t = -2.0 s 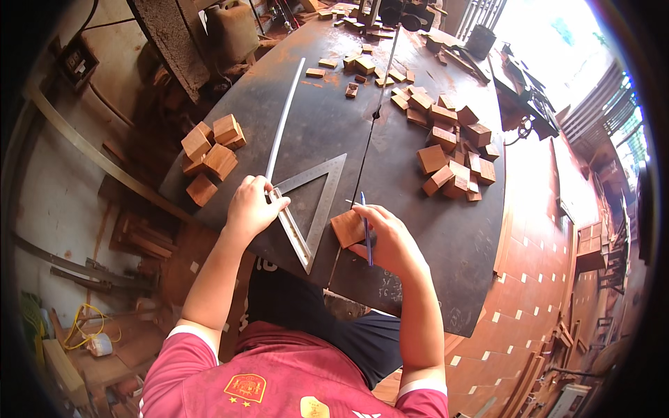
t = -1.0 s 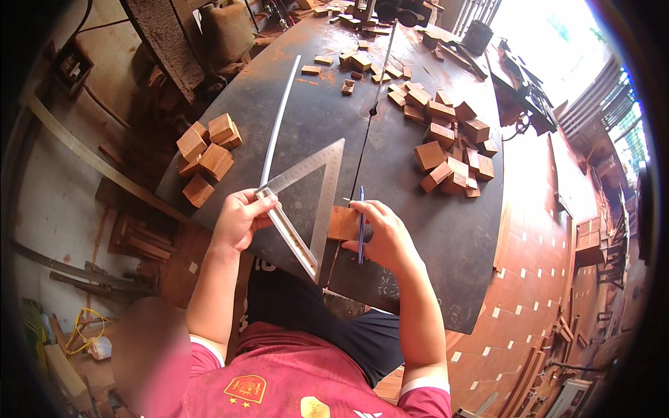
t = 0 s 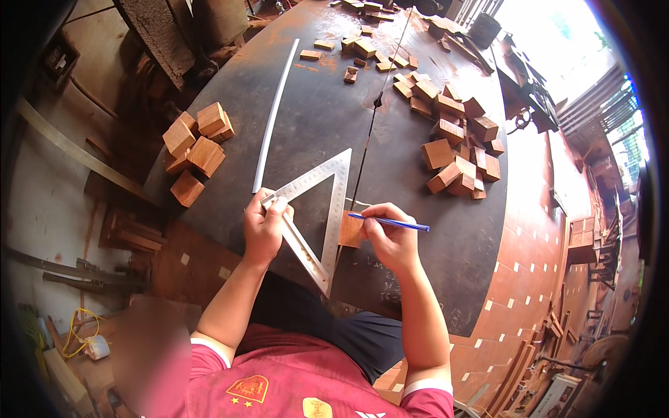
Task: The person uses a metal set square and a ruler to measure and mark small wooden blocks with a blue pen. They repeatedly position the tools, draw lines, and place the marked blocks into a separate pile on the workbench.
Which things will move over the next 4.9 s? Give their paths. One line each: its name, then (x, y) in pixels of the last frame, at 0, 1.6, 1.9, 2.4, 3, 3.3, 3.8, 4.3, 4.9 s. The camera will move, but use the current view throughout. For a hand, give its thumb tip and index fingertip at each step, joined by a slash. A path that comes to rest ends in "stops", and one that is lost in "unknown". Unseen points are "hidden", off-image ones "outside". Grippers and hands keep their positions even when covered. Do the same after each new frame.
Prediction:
blue pen: (390, 222) (386, 225) (386, 221) (384, 223) (407, 220) (398, 219) (388, 220) (386, 222) (376, 234)
right hand: (366, 218)/(363, 214) (364, 219)/(362, 217) (364, 217)/(362, 214) (364, 216)/(361, 214) (382, 218)/(379, 216) (374, 218)/(370, 216) (366, 217)/(362, 213) (365, 217)/(362, 213) (356, 244)/(353, 246)

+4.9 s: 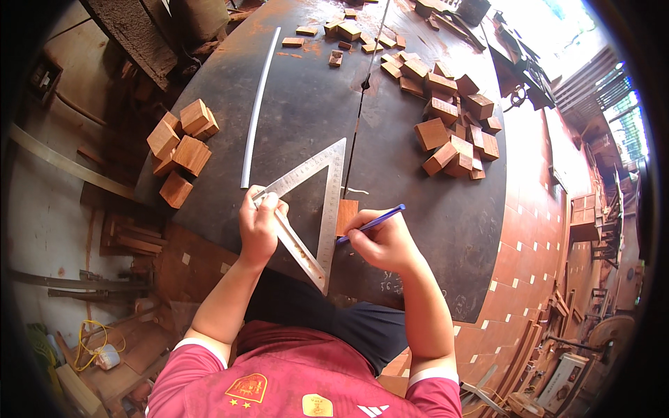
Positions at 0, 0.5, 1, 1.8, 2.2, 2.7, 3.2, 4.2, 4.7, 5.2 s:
metal triangular set square: (330, 211) (343, 211) (340, 210) (343, 211) (331, 207) (295, 198) stops
blue pen: (372, 223) (400, 204) (391, 206) (391, 209) (383, 222) (372, 213) (391, 212) (382, 219) (401, 202) (445, 193)
small wooden block: (346, 218) (346, 218) (346, 218) (346, 218) (346, 218) (346, 218) (341, 218) (330, 250) (181, 199) (166, 187)
left hand: (270, 194)/(271, 197) (283, 194)/(285, 199) (280, 195)/(283, 201) (283, 193)/(283, 200) (269, 191)/(271, 196) (247, 180)/(232, 175) (327, 258)/(315, 200) (337, 276)/(324, 213) (202, 212)/(164, 185) (182, 192)/(152, 174)
right hand: (352, 233)/(348, 236) (376, 200)/(373, 200) (369, 204)/(364, 202) (367, 206)/(363, 205) (362, 232)/(358, 233) (351, 238)/(356, 200) (354, 246)/(365, 198) (363, 246)/(353, 205) (374, 196)/(378, 186) (429, 175)/(444, 167)

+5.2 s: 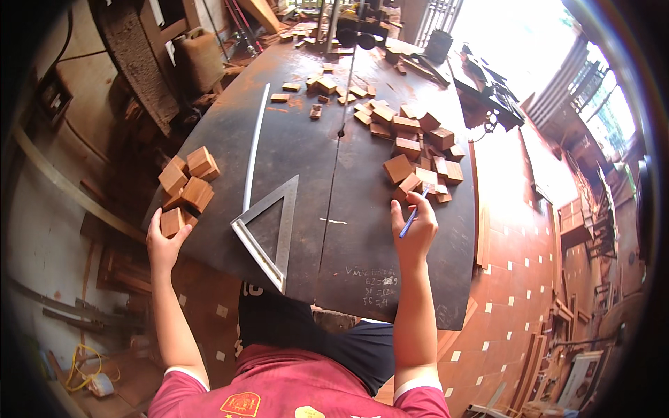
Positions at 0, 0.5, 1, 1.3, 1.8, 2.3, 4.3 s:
metal triangular set square: (285, 231) (285, 231) (285, 231) (285, 231) (285, 231) (285, 232) (299, 241)
blue pen: (412, 216) (410, 206) (411, 201) (411, 208) (359, 237) stops
small wooden block: (410, 184) (408, 184) (411, 187) (384, 196) (331, 246) stops
left hand: (187, 226)/(160, 208) (184, 230)/(155, 211) (179, 229)/(160, 212) (190, 239)/(163, 226) (236, 230)/(226, 221) (243, 224)/(231, 225) (246, 216)/(244, 209)
right hand: (396, 203)/(409, 195) (396, 191)/(415, 191) (401, 190)/(416, 187) (396, 198)/(403, 192) (345, 244)/(345, 229) (340, 251)/(344, 228) (342, 249)/(345, 229)

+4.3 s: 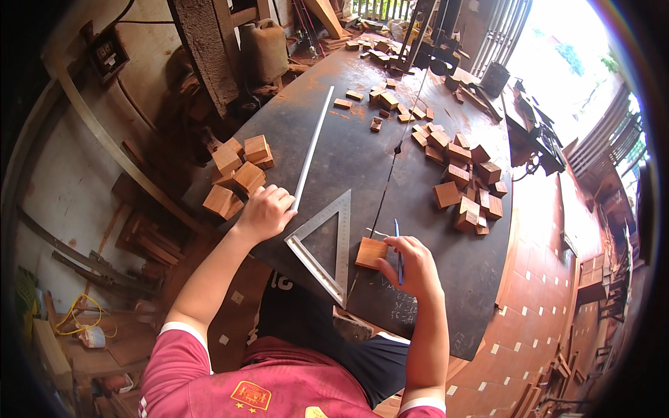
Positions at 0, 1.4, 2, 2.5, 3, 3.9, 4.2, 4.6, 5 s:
metal triangular set square: (343, 246) (343, 246) (343, 246) (343, 246) (343, 246) (343, 246) (343, 246) (344, 245) (327, 224)
long steel ruler: (314, 144) (315, 141) (317, 136) (316, 139) (317, 136) (347, 191) (357, 193) (352, 185) (344, 172)
left hand: (293, 210)/(293, 204) (295, 212)/(296, 202) (296, 208)/(301, 201) (296, 193)/(285, 193) (309, 196)/(300, 197) (319, 273)/(311, 256) (339, 279)/(331, 261) (326, 263)/(320, 250) (308, 239)/(306, 222)

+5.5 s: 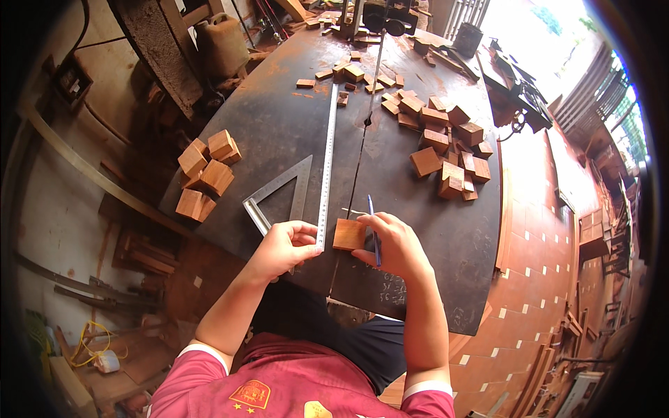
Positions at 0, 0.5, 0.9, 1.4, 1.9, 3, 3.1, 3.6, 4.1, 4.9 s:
long steel ruler: (328, 164) (336, 159) (346, 164) (343, 166) (344, 164) (343, 167) (342, 168) (344, 164) stops
blue pen: (375, 231) (375, 230) (374, 231) (374, 231) (374, 231) (374, 234) (375, 235) (381, 230) (384, 235) (375, 248)

